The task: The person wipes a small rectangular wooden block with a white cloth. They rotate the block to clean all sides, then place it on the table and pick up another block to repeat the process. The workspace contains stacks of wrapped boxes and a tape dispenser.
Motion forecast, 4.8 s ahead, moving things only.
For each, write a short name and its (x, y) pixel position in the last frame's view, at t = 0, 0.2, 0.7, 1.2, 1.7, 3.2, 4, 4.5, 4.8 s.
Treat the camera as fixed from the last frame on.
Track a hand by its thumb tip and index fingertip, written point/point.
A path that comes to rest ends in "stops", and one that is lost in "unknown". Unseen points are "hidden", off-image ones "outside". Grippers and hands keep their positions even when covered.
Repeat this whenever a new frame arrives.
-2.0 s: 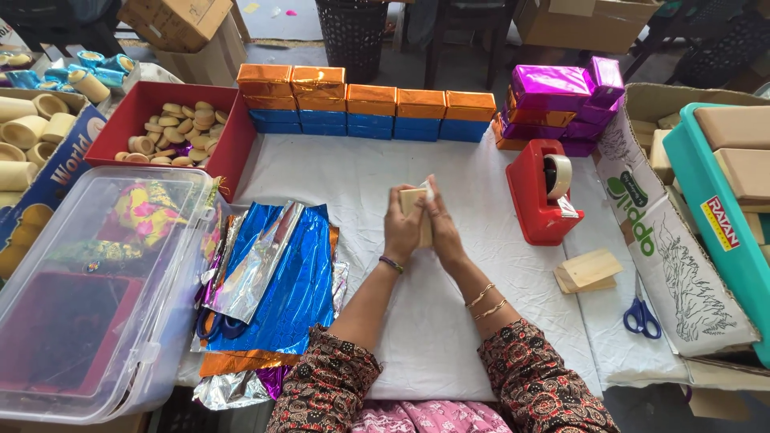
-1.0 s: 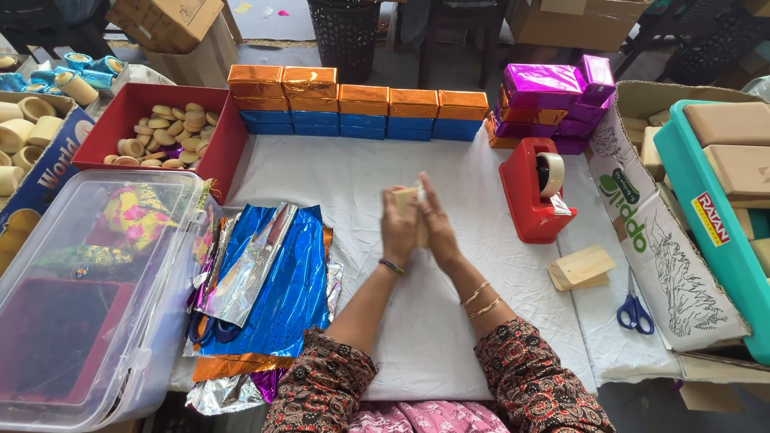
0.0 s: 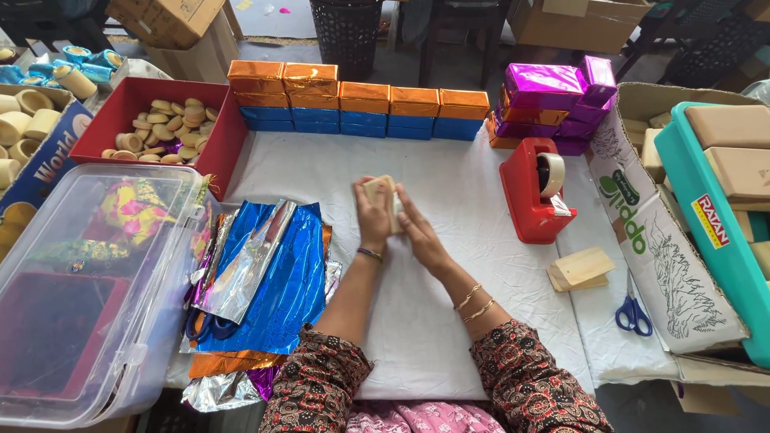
small rectangular wooden block: (383, 201) (377, 197) (366, 200) (439, 210) (394, 201) (417, 207) (430, 213) (431, 216) (385, 194)
small white cloth: (396, 207) (395, 211) (388, 216) (464, 187) (405, 202) (428, 189) (449, 188) (443, 187) (401, 206)
left hand: (380, 182)/(374, 179) (373, 180)/(367, 177) (363, 182)/(357, 180) (425, 205)/(408, 186) (392, 187)/(388, 183) (407, 189)/(402, 182) (435, 202)/(426, 188) (439, 201)/(423, 191) (388, 180)/(384, 175)
right hand: (403, 213)/(403, 184) (396, 217)/(393, 190) (391, 221)/(388, 195) (469, 187)/(461, 174) (412, 209)/(414, 184) (425, 195)/(430, 169) (450, 187)/(466, 170) (443, 195)/(448, 168) (406, 211)/(413, 186)

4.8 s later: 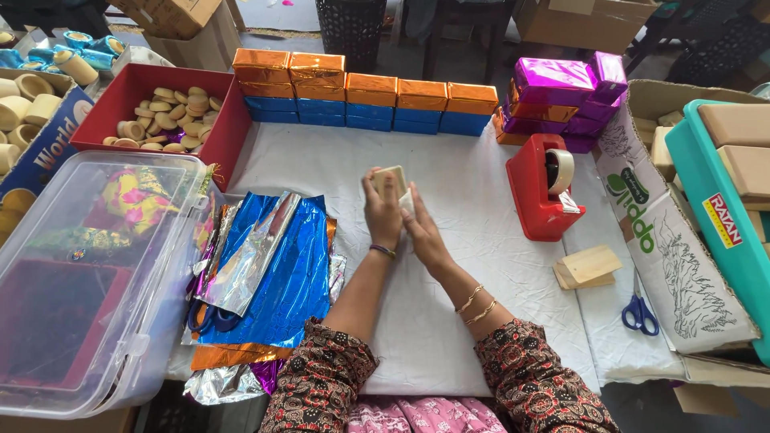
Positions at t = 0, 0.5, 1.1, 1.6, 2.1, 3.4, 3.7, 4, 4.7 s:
small rectangular wooden block: (390, 190) (417, 199) (439, 219) (440, 223) (417, 221) (427, 227) (397, 209) (417, 228) (391, 201)
small white cloth: (405, 202) (429, 189) (448, 187) (449, 188) (431, 195) (439, 190) (410, 220) (430, 193) (408, 206)
left hand: (394, 176)/(389, 171) (419, 183)/(415, 174) (442, 199)/(438, 189) (433, 196)/(433, 189) (409, 184)/(410, 186) (427, 195)/(427, 196) (389, 182)/(391, 184) (419, 194)/(418, 194) (379, 171)/(383, 174)
right hand: (412, 208)/(418, 183) (440, 192)/(436, 175) (457, 188)/(441, 181) (461, 187)/(440, 176) (429, 196)/(429, 178) (450, 192)/(450, 180) (408, 207)/(394, 196) (438, 196)/(436, 183) (414, 204)/(398, 200)

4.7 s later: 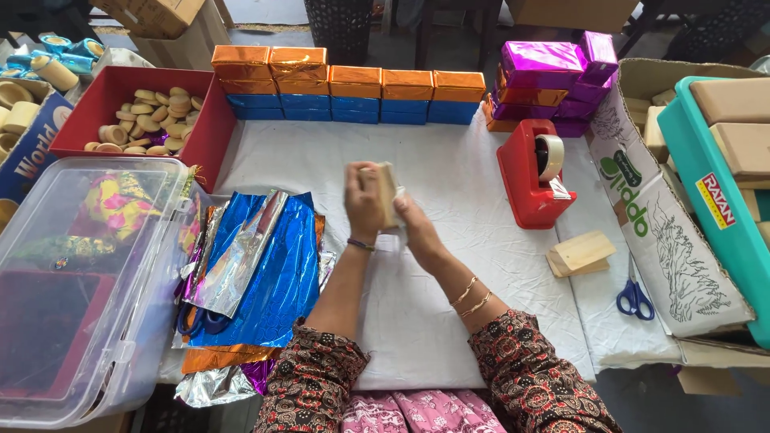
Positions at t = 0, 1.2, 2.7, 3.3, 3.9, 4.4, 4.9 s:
small rectangular wooden block: (383, 195) (417, 212) (397, 207) (400, 211) (405, 223) stops
small white cloth: (399, 200) (429, 182) (406, 197) (405, 198) (416, 185) (432, 186) (425, 185)
left hand: (369, 166)/(373, 168) (402, 180)/(414, 176) (394, 179)/(398, 183) (396, 183)/(397, 185) (413, 190)/(414, 194) (422, 196)/(423, 200) (409, 190)/(412, 190)
right hand: (405, 196)/(389, 193) (432, 178)/(436, 154) (414, 194)/(414, 175) (411, 195)/(407, 177) (424, 187)/(420, 171) (435, 185)/(435, 166) (428, 184)/(430, 167)

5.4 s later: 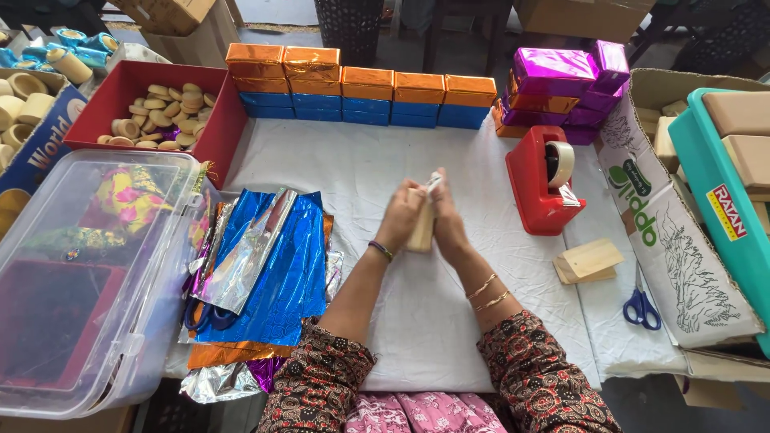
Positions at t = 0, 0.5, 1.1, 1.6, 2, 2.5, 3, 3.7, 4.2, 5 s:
small rectangular wooden block: (421, 223) (379, 191) (418, 188) (441, 212) (441, 214) (414, 193) (387, 186) (416, 196) (397, 186) (432, 209)
small white cloth: (433, 183) (404, 206) (436, 182) (452, 180) (454, 181) (422, 198) (404, 201) (423, 196) (412, 199) (447, 186)
left hand: (411, 185)/(414, 187) (357, 175)/(360, 173) (419, 181)/(413, 181) (439, 194)/(435, 177) (439, 189)/(442, 174) (404, 174)/(405, 162) (383, 172)/(381, 163) (410, 181)/(408, 170) (392, 175)/(391, 166) (431, 192)/(424, 181)
right hand: (436, 188)/(433, 172) (394, 209)/(403, 184) (444, 189)/(429, 186) (466, 176)/(462, 159) (468, 174)/(472, 152) (435, 192)/(432, 172) (401, 208)/(402, 175) (431, 190)/(432, 168) (416, 194)/(414, 177) (454, 179)/(458, 165)

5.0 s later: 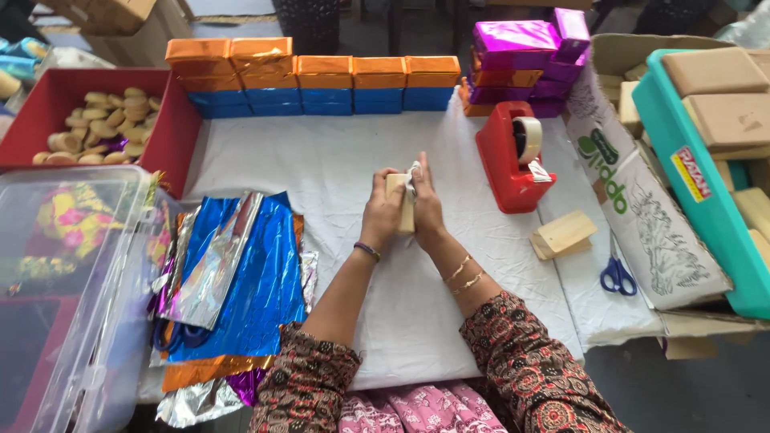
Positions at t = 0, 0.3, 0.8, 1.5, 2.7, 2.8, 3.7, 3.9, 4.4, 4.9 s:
small rectangular wooden block: (401, 201) (357, 180) (355, 181) (365, 181) (365, 184) (369, 184) (397, 194) (403, 196) (410, 195) (416, 194)
small white cloth: (413, 177) (375, 204) (373, 209) (373, 210) (382, 211) (396, 205) (401, 192) (407, 185) (415, 193) (426, 191)
left hand: (397, 184)/(390, 173) (347, 167)/(340, 158) (342, 171)/(342, 162) (346, 174)/(350, 166) (355, 173)/(353, 167) (360, 171)/(349, 161) (408, 194)/(405, 182) (406, 195)/(410, 175) (409, 200)/(410, 182) (416, 199)/(416, 184)
right hand: (419, 169)/(422, 154) (376, 190)/(368, 167) (373, 198)/(371, 172) (375, 209)/(370, 173) (375, 224)/(367, 188) (388, 219)/(376, 187) (406, 185)/(396, 160) (408, 178)/(414, 146) (420, 171)/(405, 165) (424, 166)/(411, 161)

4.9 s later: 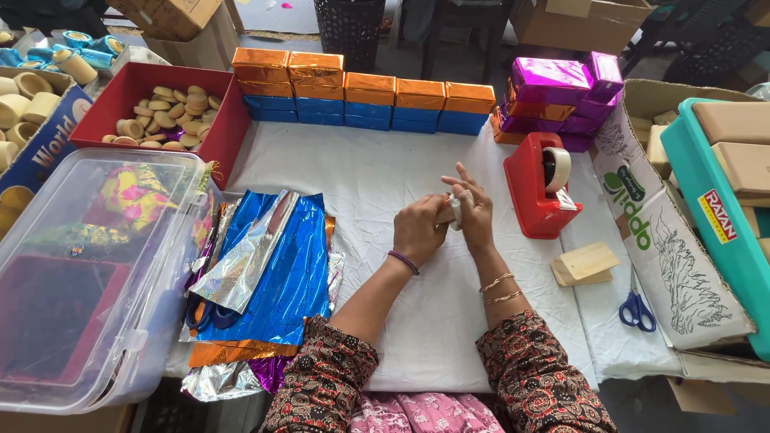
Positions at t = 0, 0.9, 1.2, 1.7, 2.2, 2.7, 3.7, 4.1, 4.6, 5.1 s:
small rectangular wooden block: (445, 213) (445, 212) (448, 212) (444, 206) (441, 200) hidden hidden (433, 222) stops
small white cloth: (455, 210) (453, 206) (462, 204) (446, 206) (458, 204) (433, 213) (427, 216) hidden hidden hidden
left hand: (444, 218)/(446, 203) (445, 218)/(449, 198) (448, 219)/(451, 198) (443, 217)/(446, 199) (451, 212)/(445, 187) (435, 222)/(434, 204) (434, 231)/(430, 212) (441, 241)/(438, 215) stops
right hand: (456, 186)/(444, 181) (457, 184)/(447, 181) (468, 184)/(455, 180) (447, 187)/(448, 172) (471, 188)/(450, 181) (423, 208)/(427, 194) (418, 212)/(419, 203) (445, 200)/(448, 199) stops

